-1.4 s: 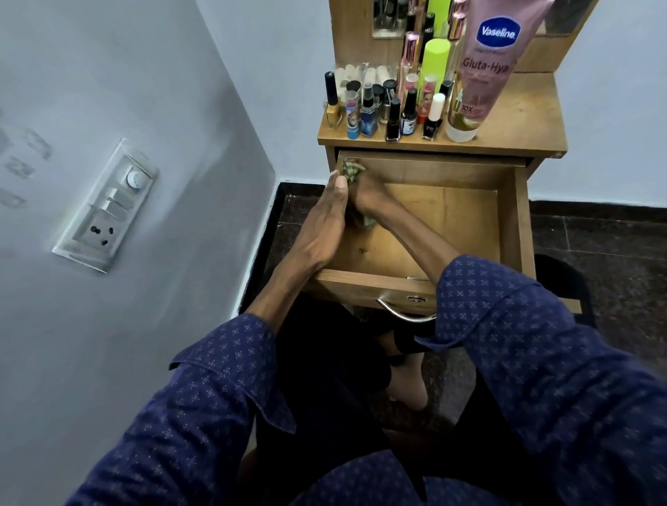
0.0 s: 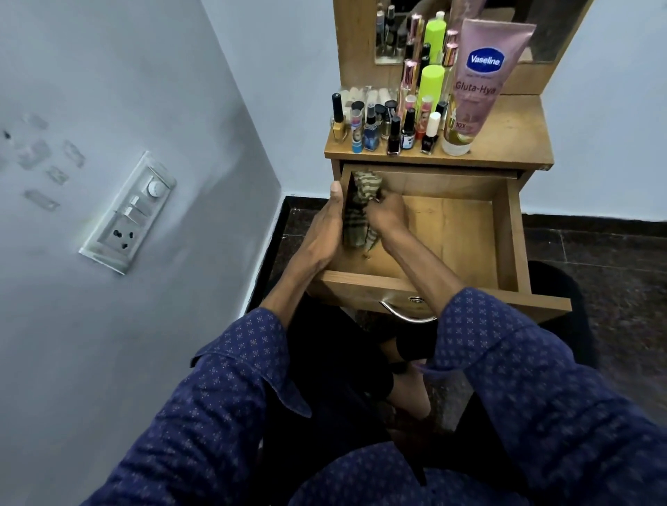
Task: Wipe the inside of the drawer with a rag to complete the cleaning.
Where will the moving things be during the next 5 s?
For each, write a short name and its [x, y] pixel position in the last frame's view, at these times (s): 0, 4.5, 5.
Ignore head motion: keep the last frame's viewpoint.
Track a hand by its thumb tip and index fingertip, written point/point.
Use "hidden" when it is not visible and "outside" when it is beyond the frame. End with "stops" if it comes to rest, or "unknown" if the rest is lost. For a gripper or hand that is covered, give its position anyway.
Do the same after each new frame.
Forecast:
green checked rag: [362, 204] [345, 175] [427, 173]
left hand: [342, 175]/[357, 184] [375, 254]/[338, 193] [379, 253]/[342, 189]
right hand: [366, 199]/[363, 196] [356, 187]/[354, 190] [436, 184]/[431, 191]

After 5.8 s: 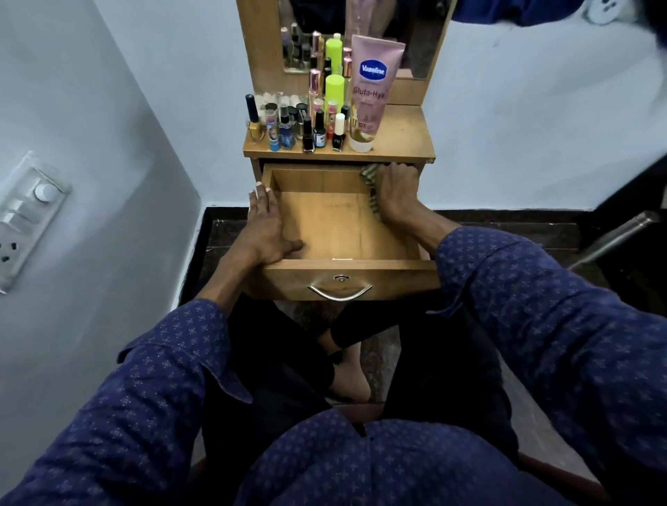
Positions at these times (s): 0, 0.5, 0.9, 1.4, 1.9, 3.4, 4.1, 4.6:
green checked rag: [370, 184] [378, 203] [371, 207] [354, 216] [408, 173] [376, 197] [412, 214] [403, 214]
left hand: [302, 243]/[265, 188] [302, 241]/[265, 187] [303, 241]/[267, 188] [302, 242]/[267, 189] [302, 241]/[267, 188] [304, 242]/[267, 185] [315, 223]/[283, 186] [339, 229]/[309, 194]
right hand: [384, 181]/[386, 193] [401, 174]/[395, 181] [383, 195]/[385, 208] [371, 208]/[372, 215] [379, 177]/[385, 172] [388, 180]/[380, 180] [409, 226]/[419, 228] [419, 224]/[402, 211]

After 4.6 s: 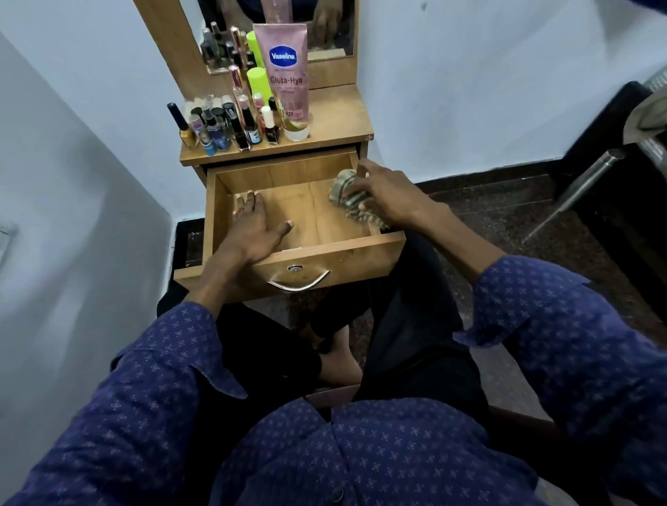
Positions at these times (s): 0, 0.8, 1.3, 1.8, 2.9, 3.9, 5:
green checked rag: [348, 195] [355, 223] [326, 187] [363, 233] [353, 235] [318, 192] [303, 217]
left hand: [289, 222]/[255, 192] [294, 231]/[258, 197] [292, 231]/[258, 197] [289, 231]/[256, 199] [293, 233]/[261, 198] [282, 226]/[254, 194] [242, 221]/[216, 190]
right hand: [364, 203]/[347, 192] [378, 231]/[356, 222] [337, 190]/[345, 189] [351, 225]/[350, 227] [354, 218]/[344, 217] [323, 184]/[333, 186] [296, 189]/[293, 181]

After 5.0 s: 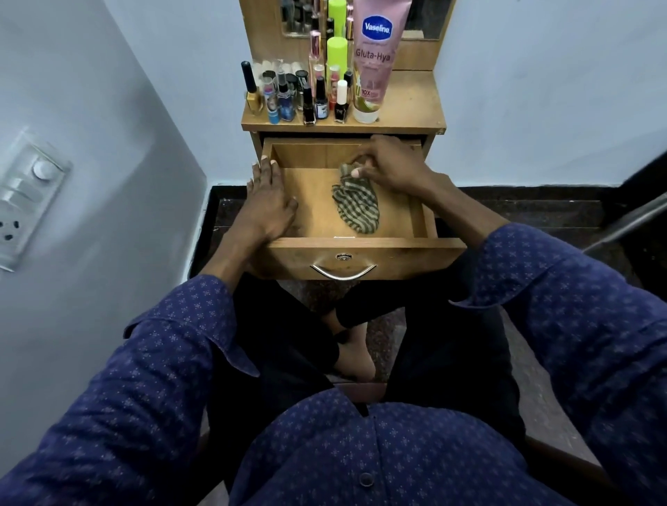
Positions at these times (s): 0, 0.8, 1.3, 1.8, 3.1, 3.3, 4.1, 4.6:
green checked rag: [356, 203] [305, 226] [306, 228] [308, 229] [392, 230] [375, 229] [319, 229] [297, 231]
right hand: [356, 173]/[353, 165] [312, 233]/[300, 226] unknown

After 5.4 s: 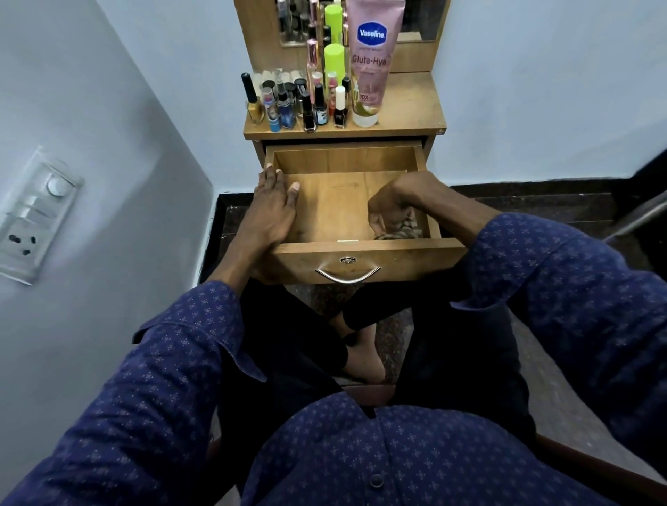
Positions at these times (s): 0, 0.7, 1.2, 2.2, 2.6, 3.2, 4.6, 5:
green checked rag: [401, 228] [341, 207] [302, 200] [325, 227] [327, 219] [378, 198] [287, 176] [289, 177]
left hand: [296, 184]/[278, 170] [295, 185]/[276, 171] [292, 185]/[275, 170] [295, 188]/[276, 170] [295, 188]/[277, 170] [295, 189]/[277, 168] [284, 206]/[273, 165] [288, 197]/[275, 168]
right hand: [396, 226]/[383, 233] [349, 205]/[344, 194] [309, 188]/[303, 185] [337, 235]/[327, 224] [337, 217]/[324, 208] [382, 179]/[389, 180] [287, 164]/[282, 170] [292, 184]/[293, 194]

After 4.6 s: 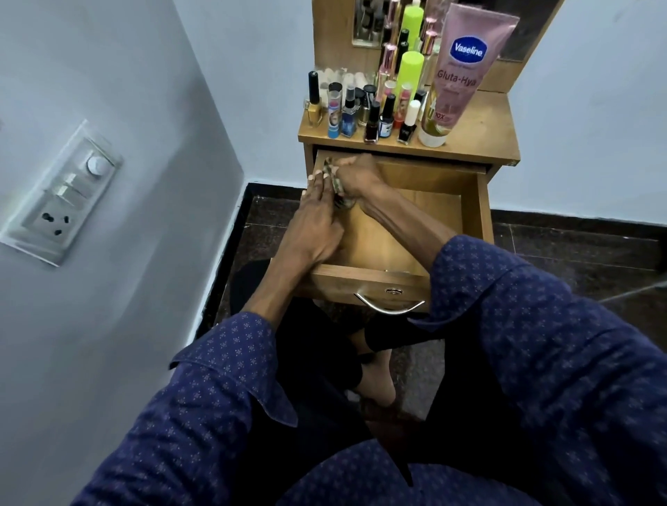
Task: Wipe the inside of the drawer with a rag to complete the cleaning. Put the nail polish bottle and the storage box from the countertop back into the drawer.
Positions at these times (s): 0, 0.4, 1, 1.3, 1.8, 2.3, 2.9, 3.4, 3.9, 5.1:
green checked rag: [337, 186] [337, 186] [413, 224] [519, 141] [481, 95] [492, 94] stops
pink Vaseline lotion tube: [456, 77] [456, 77] [456, 77] [456, 77] [455, 77] [482, 98] [447, 216] [448, 223] [448, 224] [453, 226]
left hand: [330, 217]/[324, 172] [335, 209]/[325, 174] [381, 201]/[384, 155] [441, 140]/[443, 94] [459, 96]/[437, 61] [477, 110]/[459, 87] [433, 231]/[425, 215] [420, 236]/[426, 218] [428, 237]/[434, 221] [307, 44]/[307, 52]
right hand: [337, 171]/[330, 176] [337, 192]/[336, 202] [424, 209]/[397, 205] [546, 118]/[520, 109] [501, 120]/[487, 80] [500, 103]/[494, 95] [458, 214]/[474, 197] [435, 236]/[458, 223] [438, 231]/[456, 218] [353, 25]/[362, 16]

